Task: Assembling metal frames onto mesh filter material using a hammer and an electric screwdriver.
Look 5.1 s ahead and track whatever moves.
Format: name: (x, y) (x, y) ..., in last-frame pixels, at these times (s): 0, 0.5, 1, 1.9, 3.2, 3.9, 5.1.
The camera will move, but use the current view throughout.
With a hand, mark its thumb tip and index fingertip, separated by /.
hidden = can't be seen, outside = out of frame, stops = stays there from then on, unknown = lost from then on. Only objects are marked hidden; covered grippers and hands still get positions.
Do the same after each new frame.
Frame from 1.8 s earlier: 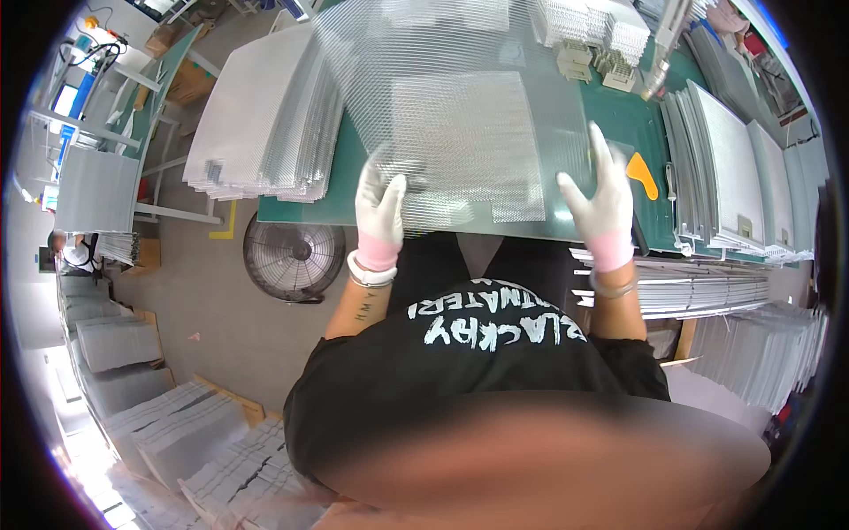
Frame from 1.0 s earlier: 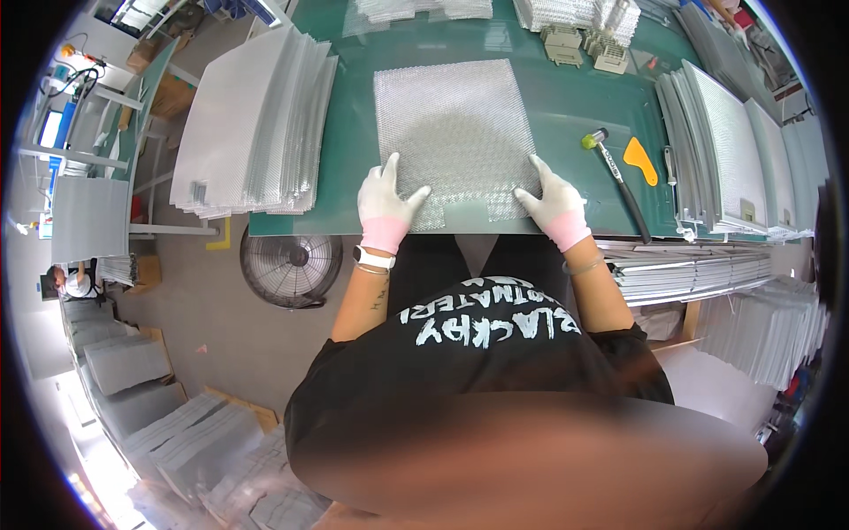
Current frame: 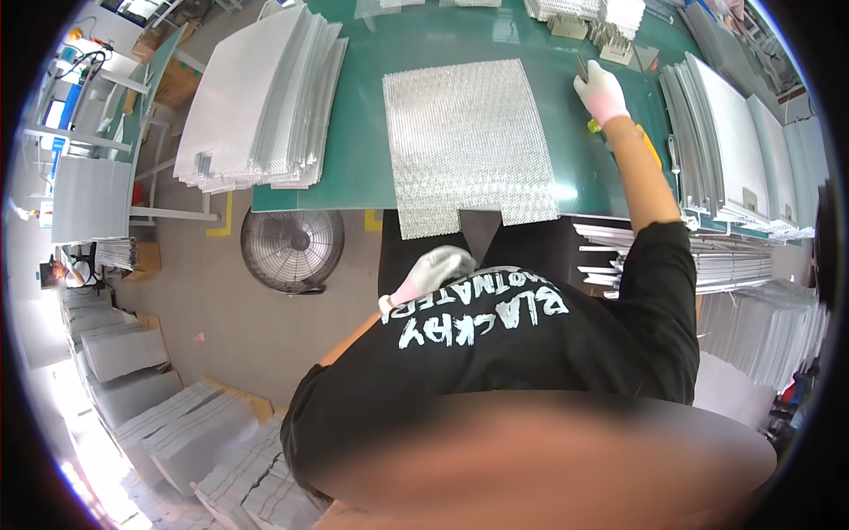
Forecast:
silver mesh filter sheet: (467, 143) (467, 143) (467, 143) (467, 143) (482, 165) (482, 166) (499, 133)
beige plastic latch: (582, 69) (481, 235) (482, 237) (484, 231) (530, 244) (527, 243) (497, 206)
left hand: (459, 257)/(468, 258) (449, 230)/(463, 226) (455, 235)/(470, 232) (471, 232)/(480, 226) (519, 227)/(531, 195) (518, 228)/(531, 196) (461, 172)/(454, 129)
right hand: (577, 76)/(587, 78) (491, 230)/(479, 229) (486, 233)/(485, 247) (515, 214)/(509, 224) (529, 228)/(525, 225) (543, 216)/(536, 214) (596, 259)/(594, 242)

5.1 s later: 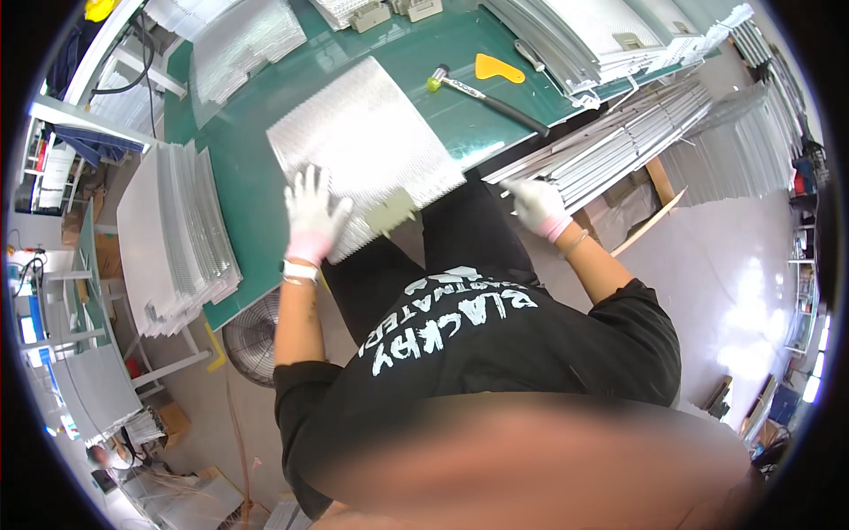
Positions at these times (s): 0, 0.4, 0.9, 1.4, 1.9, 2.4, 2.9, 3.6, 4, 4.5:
silver mesh filter sheet: (361, 148) (339, 138) (339, 138) (339, 138) (339, 138) (319, 128) stops
beige plastic latch: (391, 211) (357, 192) (357, 192) (357, 192) (357, 192) (334, 181) (329, 169) stops
aluminium frame strip: hidden hidden (432, 205) (481, 290) (470, 232) (460, 214) stops
left hand: (349, 202)/(322, 169) (406, 226)/(409, 195) (381, 205)/(411, 199) (281, 267)/(320, 260) (400, 224)/(418, 212) (386, 137)/(399, 129) (384, 126)/(390, 119) (385, 123)/(388, 117) (386, 121)/(395, 116) (404, 126)/(392, 118)
right hand: (518, 196)/(505, 183) (542, 176)/(542, 175) (405, 294)/(389, 290) (633, 78)/(611, 78) (412, 149)/(403, 145) (435, 168)/(423, 143) (438, 179)/(427, 150) (432, 179)/(427, 147) (434, 181)/(426, 148) (437, 174)/(431, 141)

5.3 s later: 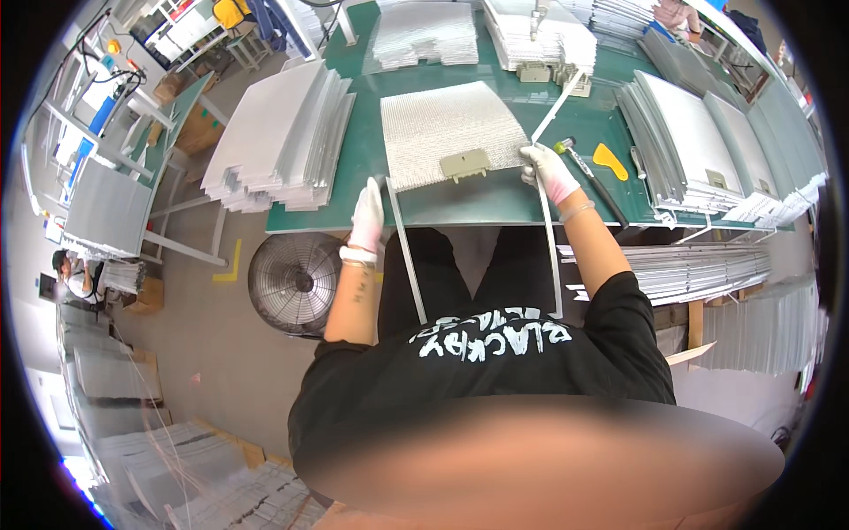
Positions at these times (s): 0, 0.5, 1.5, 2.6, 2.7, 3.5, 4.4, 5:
silver mesh filter sheet: (454, 131) (473, 108) outside (459, 6) (460, 7) (468, 60) (470, 78) (470, 76)
beige plastic latch: (464, 163) (480, 158) (481, 44) (477, 59) (477, 60) (469, 101) (467, 91) (469, 81)
aluminium frame strip: (550, 252) (557, 242) (542, 171) (540, 170) (540, 171) (531, 169) (528, 167) (529, 160)
left hand: (378, 182)/(376, 172) (408, 173)/(400, 157) (385, 79)/(378, 63) (378, 83)/(368, 68) (378, 85)/(368, 69) (380, 77)/(373, 59) (380, 99)/(367, 103) (383, 102)/(378, 101)
right hand: (522, 149)/(526, 149) (555, 160)/(549, 154) (564, 71)/(571, 82) (561, 83)/(565, 83) (561, 84)/(566, 84) (566, 76)/(566, 67) (566, 83)/(571, 65) (557, 81)/(568, 94)

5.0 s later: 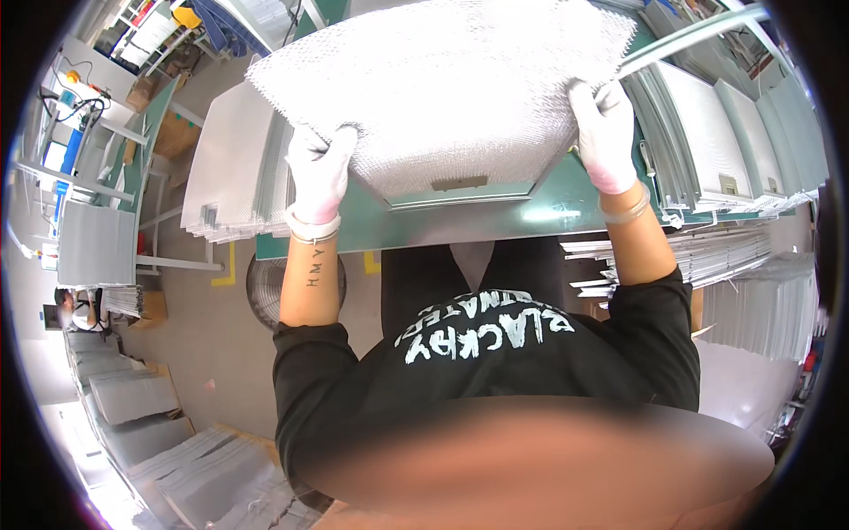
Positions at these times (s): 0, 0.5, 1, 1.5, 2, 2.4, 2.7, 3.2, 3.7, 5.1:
silver mesh filter sheet: (451, 99) (452, 129) (481, 293) (447, 146) (472, 286) (461, 259) (451, 132) (433, 120) (451, 159) (423, 159)
beige plastic latch: (459, 183) (459, 196) (454, 215) (453, 197) (461, 203) (452, 199) (453, 193) (447, 193) hidden (433, 222)
aluminium frame strip: (529, 193) (527, 190) (546, 215) (523, 190) (537, 198) (526, 181) (521, 182) (516, 181) (512, 173) (423, 159)
left hand: (345, 133)/(339, 132) (386, 179)/(383, 150) (413, 252)/(432, 224) (316, 150)/(315, 132) (428, 265)/(455, 233) (396, 249)/(436, 214) (321, 133)/(310, 121) (322, 98)/(318, 102) (325, 179)/(324, 171) (329, 124)/(279, 107)
right hand: (560, 85)/(573, 102) (544, 136)/(537, 114) (524, 228)/(504, 207) (578, 99)/(567, 94) (630, 291)/(585, 287) (611, 237)/(587, 226) (519, 138)/(567, 94) (532, 113)/(550, 85) (568, 127)/(583, 99) (451, 103)/(390, 80)

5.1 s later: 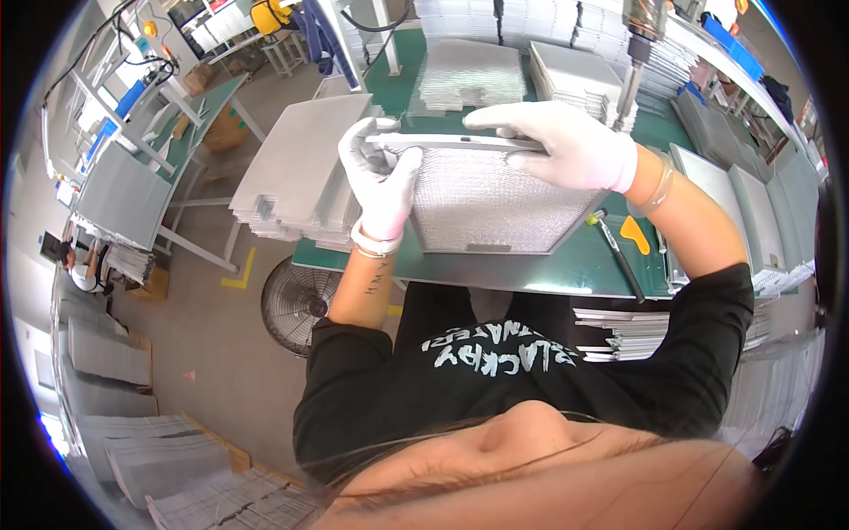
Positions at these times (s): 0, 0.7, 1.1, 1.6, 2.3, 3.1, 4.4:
silver mesh filter sheet: (491, 196) (484, 191) (493, 190) (553, 206) (510, 177) (507, 168) (507, 162)
beige plastic latch: (488, 248) (480, 248) (485, 247) (472, 214) (449, 163) (444, 154) (447, 145)
aluminium frame strip: (491, 196) (484, 191) (493, 190) (553, 206) (510, 177) (507, 168) (507, 162)
hammer with black handle: (616, 249) (616, 249) (616, 249) (620, 234) (634, 250) (672, 202) (636, 229)
electric screwdriver with screw feeder: (639, 40) (639, 40) (639, 40) (639, 40) (639, 40) (639, 40) (626, 93)
left hand: (419, 151)/(381, 124) (394, 142)/(373, 120) (398, 143)/(386, 118) (588, 169)/(617, 164) (592, 179)/(586, 174) (589, 185)/(581, 168) (612, 171)/(601, 166)
right hand: (521, 156)/(482, 128) (514, 153)/(469, 129) (623, 145)/(616, 118) (616, 251)/(614, 247) (612, 256)/(597, 251) (680, 238)/(678, 202) outside

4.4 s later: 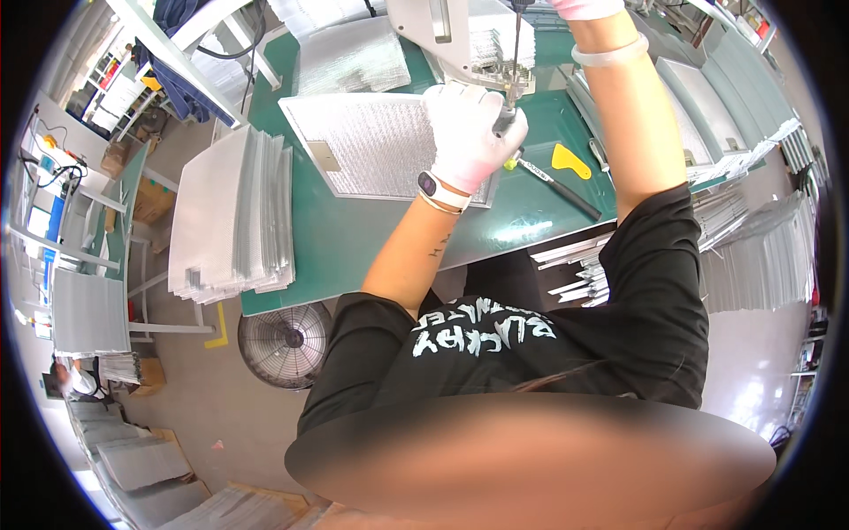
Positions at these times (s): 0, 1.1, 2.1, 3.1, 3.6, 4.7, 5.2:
silver mesh filter sheet: (391, 146) (386, 152) (416, 246) (500, 285) (510, 295) (404, 200) (480, 270)
beige plastic latch: (322, 155) (338, 128) (368, 198) hidden hidden (368, 103) hidden
aluminium frame strip: (391, 146) (386, 160) (416, 246) (497, 273) (507, 283) (404, 200) (480, 270)
electric screwdriver with screw feeder: (484, 24) (449, 25) (459, 50) (448, 139) (471, 162) hidden (428, 26)
left hand: (514, 112)/(499, 111) (517, 140)/(511, 126) (416, 335)/(410, 330) (476, 270)/(460, 266) (491, 285)/(490, 256) (368, 94)/(350, 96) (485, 236)/(469, 203)
right hand: outside outside outside (584, 80)/(522, 14) (520, 145)/(459, 99) unknown

